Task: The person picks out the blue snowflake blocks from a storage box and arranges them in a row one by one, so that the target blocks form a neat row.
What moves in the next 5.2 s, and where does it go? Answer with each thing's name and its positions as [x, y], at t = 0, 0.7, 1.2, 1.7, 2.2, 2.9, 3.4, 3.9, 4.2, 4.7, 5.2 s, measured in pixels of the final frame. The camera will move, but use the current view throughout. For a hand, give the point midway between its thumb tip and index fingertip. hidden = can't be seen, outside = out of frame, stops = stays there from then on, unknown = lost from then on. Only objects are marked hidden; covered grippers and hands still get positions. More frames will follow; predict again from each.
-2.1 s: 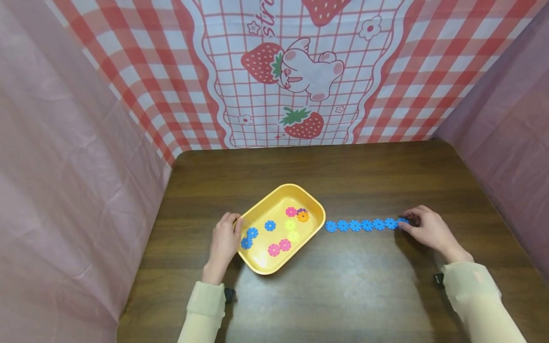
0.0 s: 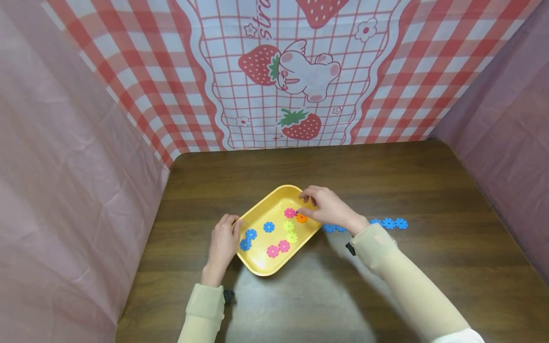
blue snowflake block: [269, 228] [269, 228] [269, 227] [269, 227] [270, 225] [281, 216] [297, 213] [317, 211] [330, 208] [354, 206] [379, 207]
right hand: [304, 206] [279, 219] [274, 228] [272, 227] [273, 224] [284, 217] [301, 214] [319, 212] [332, 209] [357, 206] [380, 208]

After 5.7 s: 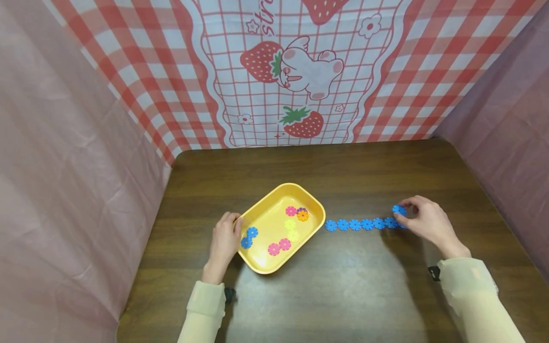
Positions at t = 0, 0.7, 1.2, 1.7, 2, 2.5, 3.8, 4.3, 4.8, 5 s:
blue snowflake block: [399, 210] [410, 214] [414, 217] [416, 220] stops
right hand: [400, 211] [411, 213] [415, 217] [416, 220] [415, 221] [416, 217] [333, 198] [300, 204] [278, 215] [269, 222]

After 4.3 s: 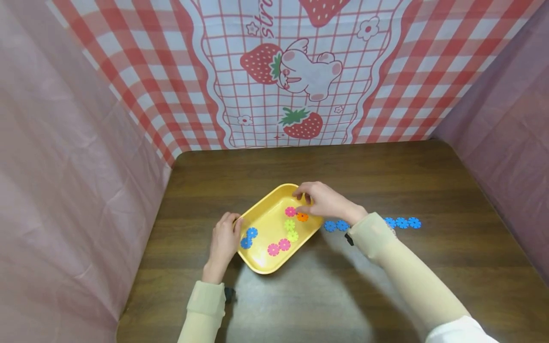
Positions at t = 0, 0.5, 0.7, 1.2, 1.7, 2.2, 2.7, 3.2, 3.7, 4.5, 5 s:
blue snowflake block: [251, 232] [251, 232] [251, 232] [251, 232] [252, 234] [254, 235] [255, 236] [258, 227] [271, 221] [307, 212] [327, 209]
right hand: [300, 204] [277, 215] [269, 222] [258, 231] [257, 234] [259, 237] [262, 237] [262, 229] [275, 222] [311, 212] [329, 212]

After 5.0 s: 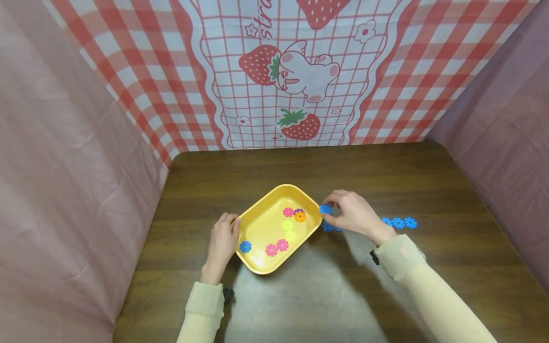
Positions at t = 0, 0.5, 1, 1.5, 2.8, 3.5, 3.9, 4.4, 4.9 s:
blue snowflake block: [325, 209] [338, 208] [352, 207] [369, 207] [409, 212] [420, 218] stops
right hand: [327, 212] [340, 210] [354, 208] [371, 207] [410, 213] [421, 218] stops

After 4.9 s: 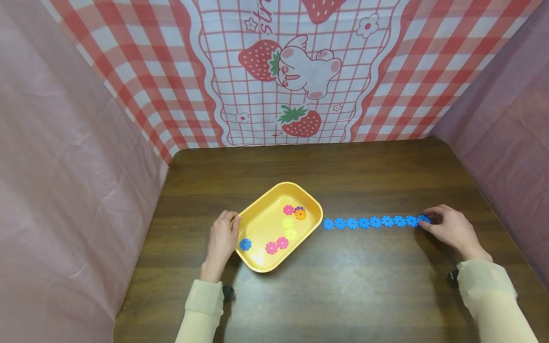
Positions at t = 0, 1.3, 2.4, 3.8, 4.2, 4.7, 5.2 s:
right hand: [423, 217] [367, 208] [316, 214] [261, 235] [255, 240] [250, 244] [251, 244]

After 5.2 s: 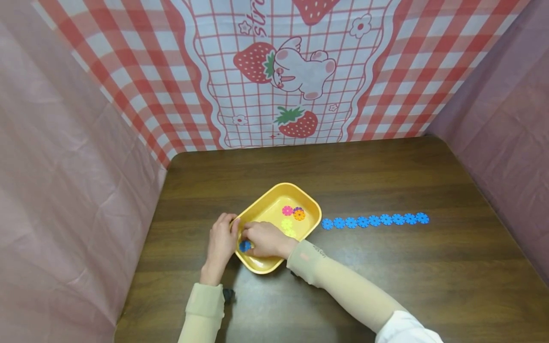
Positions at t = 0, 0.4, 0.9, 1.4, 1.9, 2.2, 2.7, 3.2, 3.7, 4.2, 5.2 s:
blue snowflake block: [245, 246] [248, 245] [252, 239] [262, 231] [278, 220] [289, 214] [313, 207] [332, 204] [346, 205] [362, 206] [403, 208]
right hand: [250, 245] [253, 243] [257, 237] [267, 231] [283, 221] [295, 215] [317, 209] [335, 206] [349, 207] [365, 207] [405, 209]

